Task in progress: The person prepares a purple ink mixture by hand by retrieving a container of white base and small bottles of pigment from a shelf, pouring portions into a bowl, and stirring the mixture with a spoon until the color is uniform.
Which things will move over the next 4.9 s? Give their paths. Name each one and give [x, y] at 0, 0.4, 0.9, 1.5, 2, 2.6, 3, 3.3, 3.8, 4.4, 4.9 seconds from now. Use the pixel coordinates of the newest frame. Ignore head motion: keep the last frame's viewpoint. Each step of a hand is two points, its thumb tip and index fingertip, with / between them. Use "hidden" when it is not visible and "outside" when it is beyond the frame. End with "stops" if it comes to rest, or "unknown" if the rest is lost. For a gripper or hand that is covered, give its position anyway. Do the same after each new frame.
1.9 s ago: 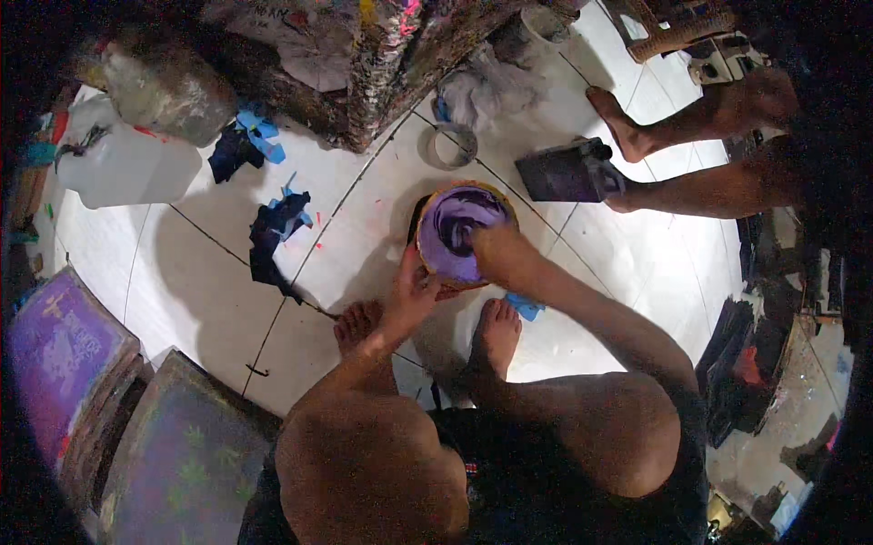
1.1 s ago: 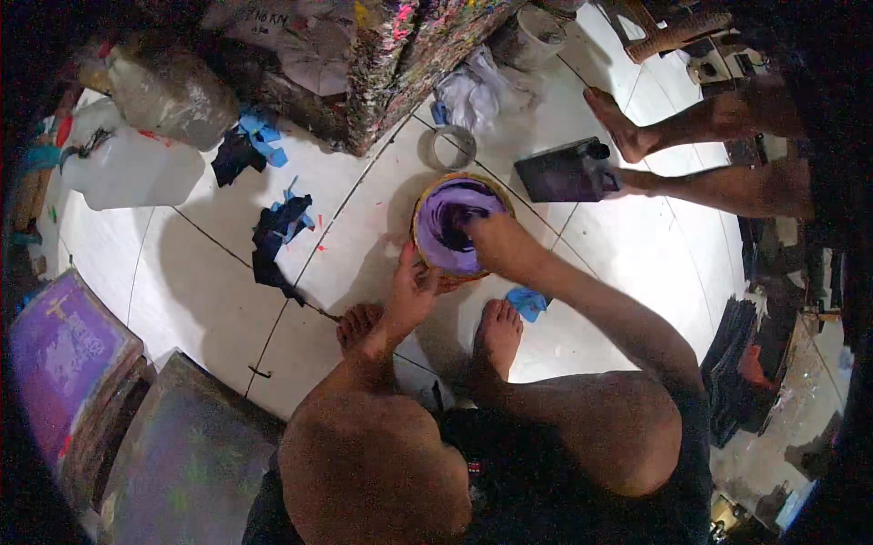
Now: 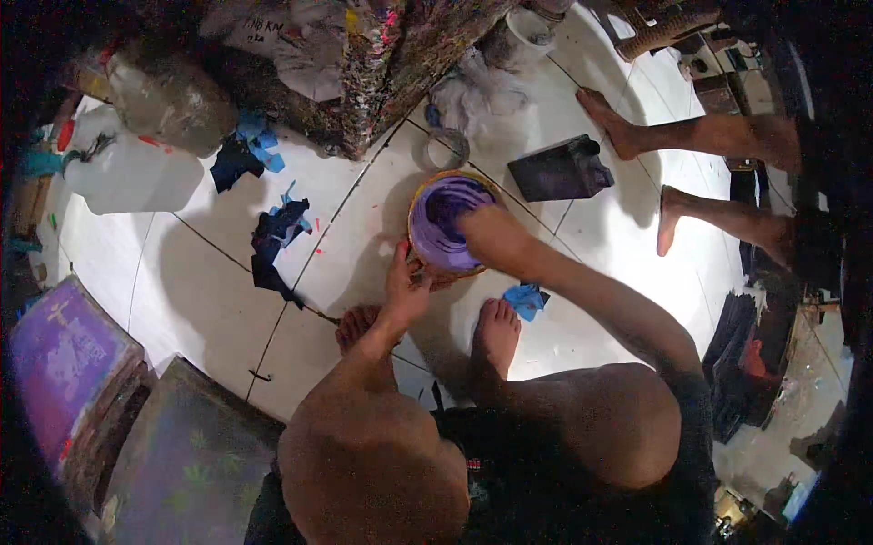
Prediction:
metal spoon: [456, 222] [460, 235] [498, 229] [494, 218] [491, 209] [445, 203] [488, 224] [481, 215] [478, 248] [460, 202] hidden
left hand: [432, 266]/[414, 232] [433, 261]/[414, 226] [433, 263]/[414, 228] [427, 259]/[412, 224] [427, 262]/[413, 225] [421, 271]/[413, 245] [426, 265]/[411, 243] [439, 270]/[437, 260] [461, 273]/[462, 257] [455, 262]/[450, 251] [460, 262]/[456, 246]
right hand: [488, 241]/[486, 236] [484, 253]/[482, 247] [511, 243]/[508, 239] [482, 248]/[484, 243] [505, 231]/[504, 224] [480, 208]/[473, 199] [510, 256]/[509, 246] [511, 237]/[510, 231] [494, 259]/[496, 256] [481, 218]/[479, 213] [489, 245]/[488, 238]

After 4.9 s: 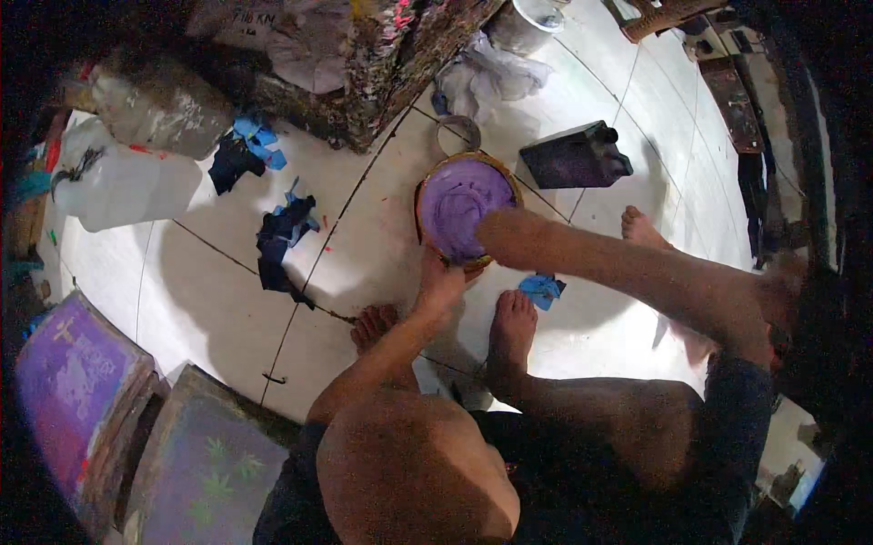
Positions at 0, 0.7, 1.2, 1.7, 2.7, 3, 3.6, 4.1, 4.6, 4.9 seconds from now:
metal spoon: hidden hidden hidden [468, 178] [467, 203] [475, 198] [488, 192] [483, 160] [464, 196] [471, 203]
left hand: [464, 252]/[459, 235] [453, 258]/[442, 236] [455, 261]/[441, 232] [448, 257]/[443, 238] [448, 252]/[437, 233] [457, 257]/[442, 228] [449, 253]/[432, 233] [453, 246]/[440, 228] stops
right hand: [493, 233]/[491, 226] [479, 213]/[481, 208] [481, 218]/[478, 212] [476, 206]/[476, 198] [492, 223]/[493, 213] [484, 222]/[482, 212] [495, 204]/[497, 195] [502, 171]/[490, 164] [489, 214]/[491, 208] [485, 217]/[482, 210]

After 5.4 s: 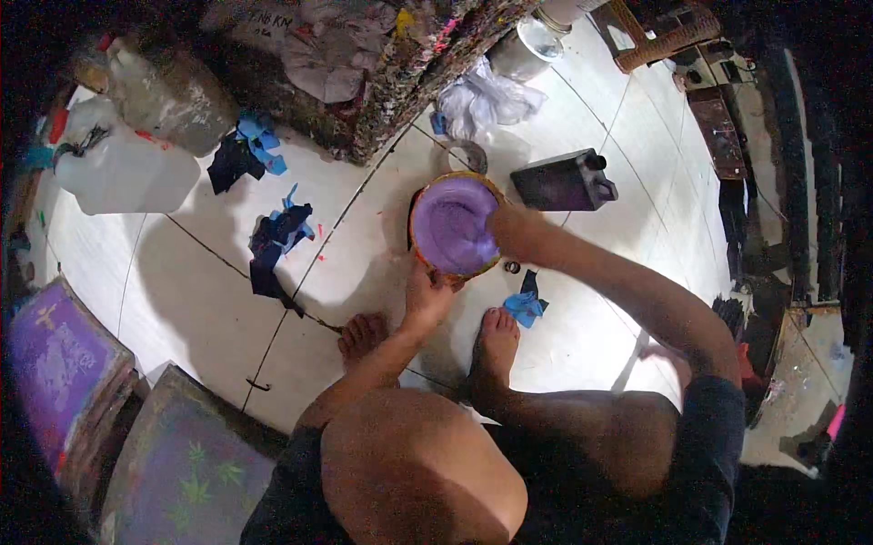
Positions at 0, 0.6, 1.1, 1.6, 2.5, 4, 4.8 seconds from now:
metal spoon: [484, 232] [500, 232] [514, 233] stops
dark pigment jug: [562, 183] [562, 183] [562, 183] [632, 199] [521, 272] [526, 260] [570, 247]
right hand: [487, 235]/[488, 229] [486, 234]/[490, 229] [558, 239]/[572, 224] [629, 212]/[647, 190] [512, 276]/[540, 221] [524, 266]/[551, 213] [582, 267]/[604, 220]

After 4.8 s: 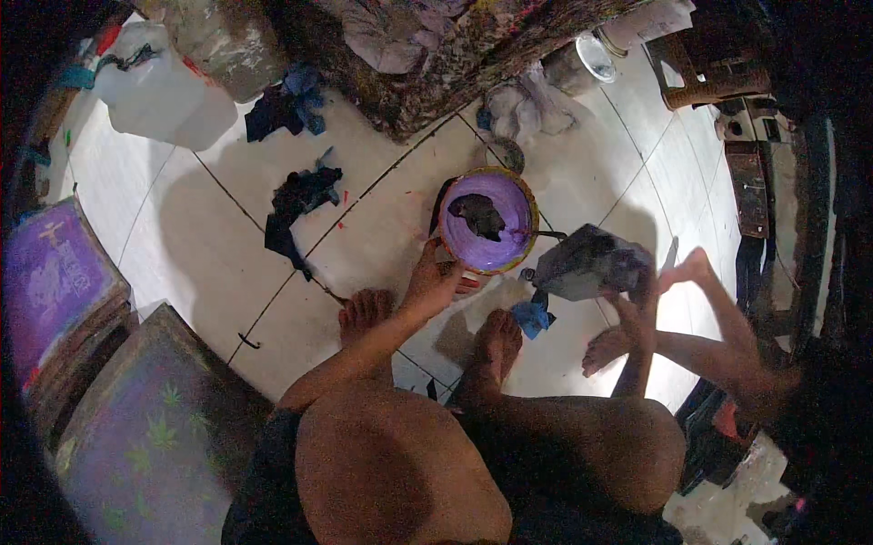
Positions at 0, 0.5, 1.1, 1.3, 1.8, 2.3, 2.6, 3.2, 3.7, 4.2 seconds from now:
metal spoon: [537, 233] [537, 233] [515, 235] [522, 221] [494, 201] [511, 217] [485, 221] [488, 214] [490, 218] [491, 210]
dark pigment jug: [592, 264] [597, 202] stops
left hand: [464, 257]/[446, 240] [464, 259]/[447, 230] [476, 260]/[473, 244] stops
right hand: [599, 287]/[629, 246] [609, 222]/[647, 206] [533, 250]/[537, 251] [534, 236]/[539, 237] [515, 214]/[517, 210] [526, 236]/[526, 232] [507, 243]/[505, 237] [505, 235]/[506, 234] [507, 240]/[507, 235] [505, 233]/[508, 226]

